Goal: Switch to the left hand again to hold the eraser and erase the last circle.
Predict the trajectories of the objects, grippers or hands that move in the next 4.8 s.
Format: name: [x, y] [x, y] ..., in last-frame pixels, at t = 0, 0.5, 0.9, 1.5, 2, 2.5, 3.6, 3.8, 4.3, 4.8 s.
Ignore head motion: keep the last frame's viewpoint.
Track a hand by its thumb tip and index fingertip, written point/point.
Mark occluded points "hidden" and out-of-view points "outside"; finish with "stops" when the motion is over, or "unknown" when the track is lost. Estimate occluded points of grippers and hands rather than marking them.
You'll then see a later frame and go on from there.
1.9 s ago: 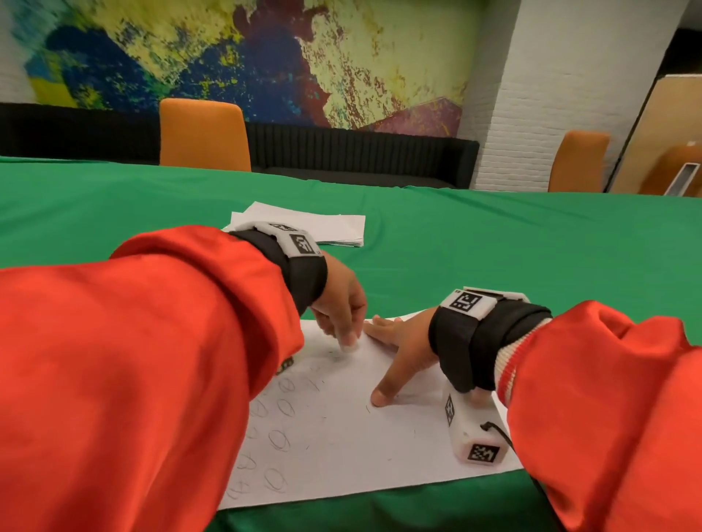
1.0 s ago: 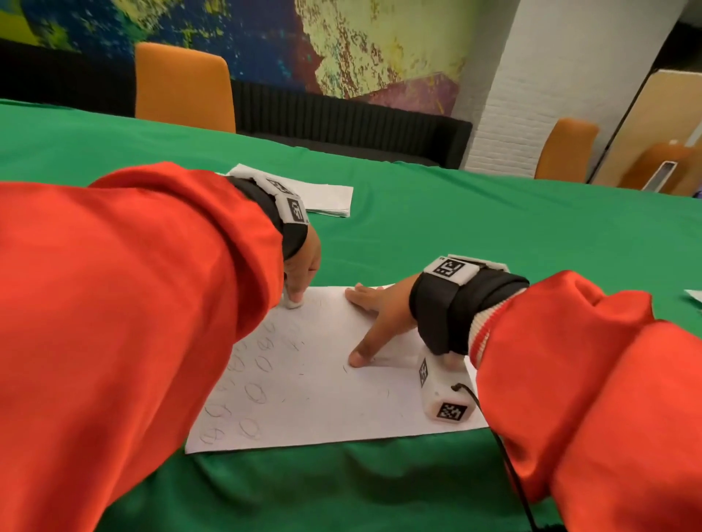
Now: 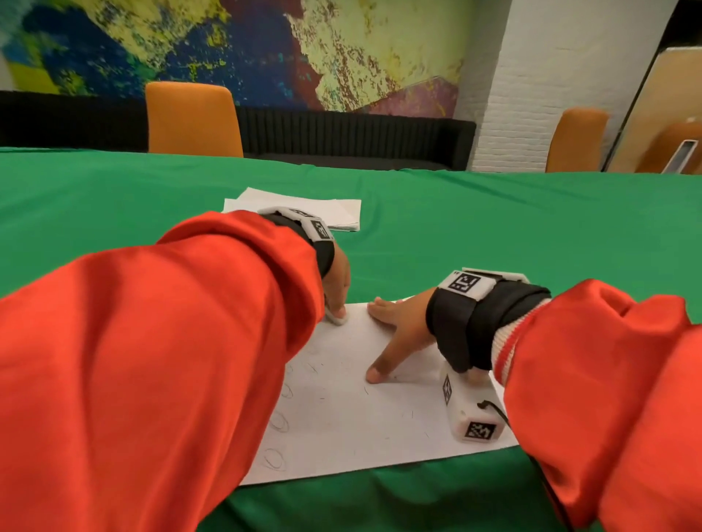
small white eraser: [336, 318] [341, 316] [360, 308] [361, 336] [347, 328] [341, 326] [344, 319] [330, 311] [330, 312] [309, 316]
left hand: [340, 326]/[331, 312] [342, 316]/[334, 309] [358, 308]/[353, 298] [365, 331]/[359, 322] [351, 324]/[344, 315] [348, 322]/[342, 316] [350, 312]/[341, 308] [341, 306]/[327, 298] [340, 307]/[323, 298] [315, 315]/[304, 308]

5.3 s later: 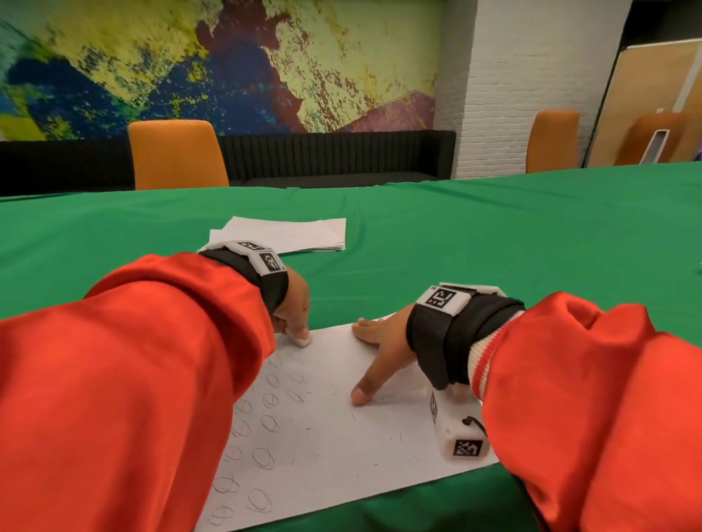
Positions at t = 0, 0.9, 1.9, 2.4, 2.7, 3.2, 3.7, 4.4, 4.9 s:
small white eraser: [299, 340] [305, 341] [312, 341] [304, 340] [297, 335] [309, 333] [306, 347] [306, 356] [311, 358]
left hand: [306, 338]/[295, 333] [311, 339]/[297, 331] [314, 335]/[304, 333] [311, 334]/[297, 334] [303, 330]/[289, 327] [310, 331]/[298, 330] [307, 341]/[295, 337] [314, 349]/[312, 341] [316, 348]/[306, 341]

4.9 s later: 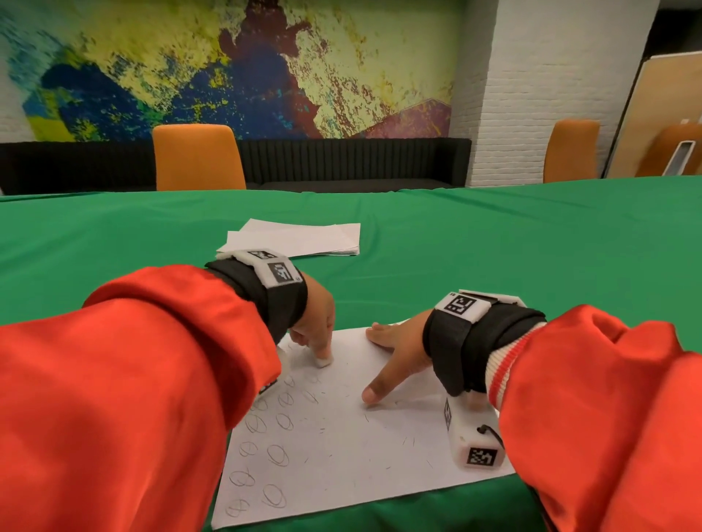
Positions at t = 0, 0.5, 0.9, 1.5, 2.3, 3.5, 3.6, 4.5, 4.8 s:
small white eraser: [324, 361] [316, 352] [296, 349] [295, 351] [319, 365] [304, 372] [296, 369] [310, 382] [293, 376]
left hand: [329, 351]/[319, 343] [323, 344]/[309, 337] [308, 349]/[289, 338] [306, 347]/[287, 338] [328, 359]/[307, 354] [314, 365]/[290, 357] [309, 364]/[286, 356] [322, 377]/[299, 372] [304, 369]/[284, 368]

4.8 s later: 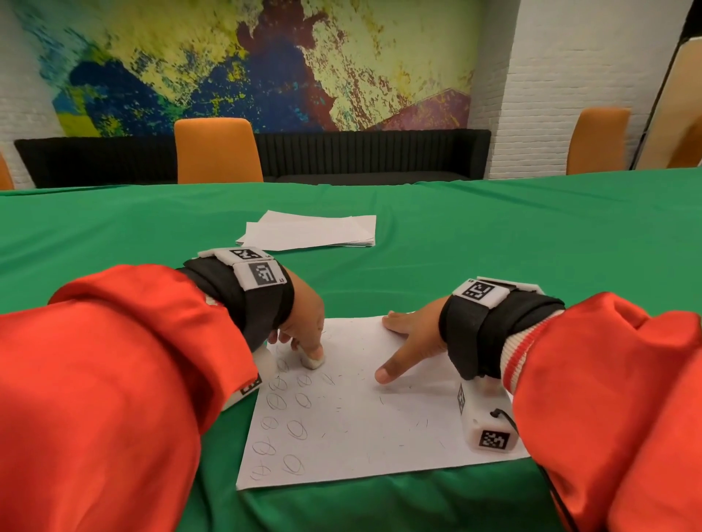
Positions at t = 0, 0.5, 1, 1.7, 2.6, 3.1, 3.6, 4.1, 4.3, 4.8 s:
small white eraser: [311, 360] [314, 363] [311, 368] [337, 372] [308, 361] [323, 373] [296, 364] [271, 348] [270, 360] [266, 362]
left hand: [323, 354]/[303, 352] [327, 358]/[304, 350] [324, 359]/[303, 350] [341, 364]/[325, 357] [322, 358]/[303, 349] [335, 368]/[316, 354] [308, 359]/[290, 352] [266, 339]/[280, 331] [255, 354]/[276, 343] [279, 453]/[304, 370]
right hand: [375, 370]/[385, 312] [375, 370]/[385, 315] [376, 366]/[386, 311] [375, 368]/[385, 311] [372, 370]/[382, 315] [372, 368]/[384, 313] [375, 365]/[384, 314] [380, 350]/[387, 315] [381, 351]/[389, 313] [376, 335]/[379, 295]

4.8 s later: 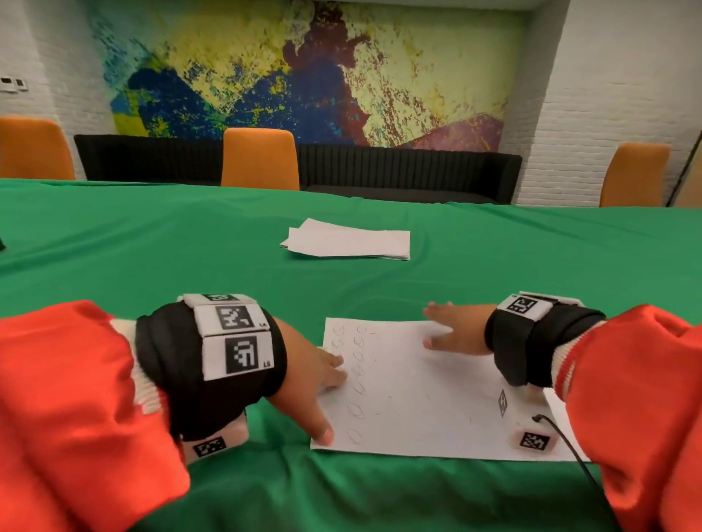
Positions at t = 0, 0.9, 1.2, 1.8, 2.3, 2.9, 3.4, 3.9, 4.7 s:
left hand: [338, 430]/[354, 364] [321, 477]/[335, 401] [321, 510]/[327, 408] [337, 516]/[326, 405] [352, 458]/[351, 398] [367, 462]/[353, 394] [336, 418]/[332, 410] [350, 427]/[331, 392] [346, 426]/[316, 403]
right hand: [419, 340]/[420, 304] [430, 405]/[435, 365] [357, 442]/[352, 399] [461, 346]/[429, 366] [441, 347]/[395, 370] [425, 322]/[381, 342] [426, 322]/[371, 346] [418, 303]/[365, 331] [460, 286]/[416, 312]

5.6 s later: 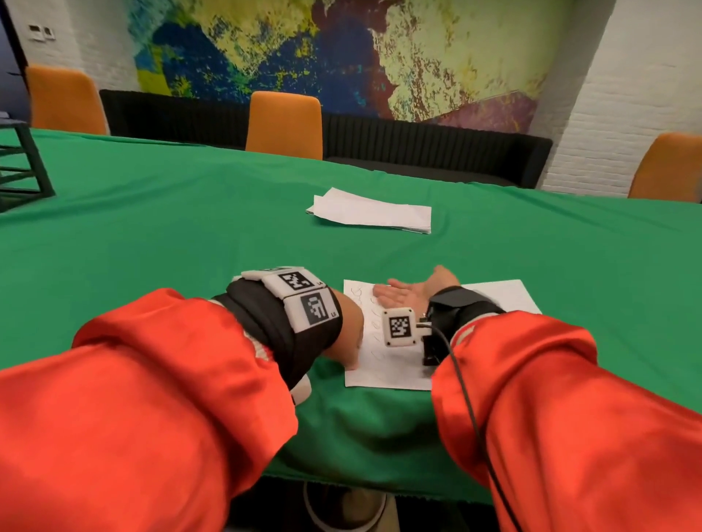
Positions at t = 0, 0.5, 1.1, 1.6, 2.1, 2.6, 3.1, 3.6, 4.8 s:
left hand: [364, 354]/[355, 338] [362, 350]/[351, 340] [376, 376]/[341, 353] [375, 375]/[343, 350] [379, 378]/[339, 358] [392, 377]/[389, 337] [387, 381]/[388, 347] [357, 387]/[349, 350] [358, 389]/[354, 347]
right hand: [433, 268]/[386, 285] [439, 261]/[388, 286] [467, 275]/[418, 297] [491, 290]/[434, 307] [580, 300]/[511, 304] [533, 301]/[469, 312] [641, 324]/[570, 331] [500, 305]/[440, 318] [467, 279]/[426, 290]

